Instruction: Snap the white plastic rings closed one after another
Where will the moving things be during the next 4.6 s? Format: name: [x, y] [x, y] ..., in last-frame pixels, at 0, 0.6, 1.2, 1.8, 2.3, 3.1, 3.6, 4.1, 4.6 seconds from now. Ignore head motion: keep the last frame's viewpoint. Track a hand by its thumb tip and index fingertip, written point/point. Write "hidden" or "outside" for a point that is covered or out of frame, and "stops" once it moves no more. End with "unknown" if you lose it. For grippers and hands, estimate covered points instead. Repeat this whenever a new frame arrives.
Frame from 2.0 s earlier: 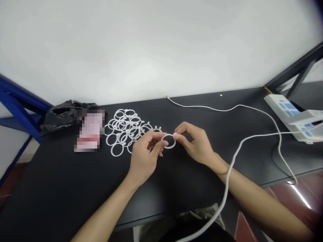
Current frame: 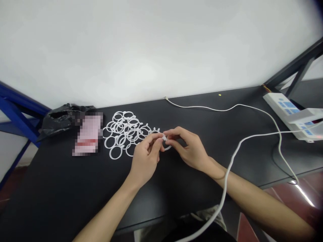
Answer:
left hand: [162, 138]/[164, 137] [161, 137]/[164, 136] [167, 143]/[164, 129] [168, 149]/[165, 133] [168, 148]/[161, 131] [168, 147]/[162, 134] [171, 148]/[165, 135] [151, 134]/[146, 121] [184, 164]/[184, 148]
right hand: [167, 140]/[164, 135] [168, 140]/[165, 135] [168, 138]/[167, 132] [165, 146]/[167, 145] [164, 146]/[167, 145] [167, 142]/[168, 142] [170, 139]/[172, 139] [172, 131]/[172, 129] [182, 123]/[183, 118]

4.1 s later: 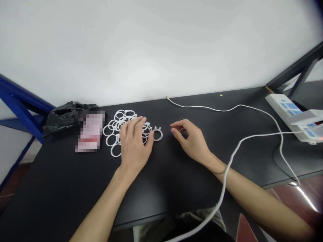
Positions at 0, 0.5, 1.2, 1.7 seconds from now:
left hand: [152, 132]/[148, 119] [184, 163]/[184, 146] [181, 159]/[183, 150] [170, 147]/[174, 145]
right hand: [173, 129]/[172, 127] [183, 122]/[183, 118] [181, 124]/[182, 119] [176, 129]/[174, 124]

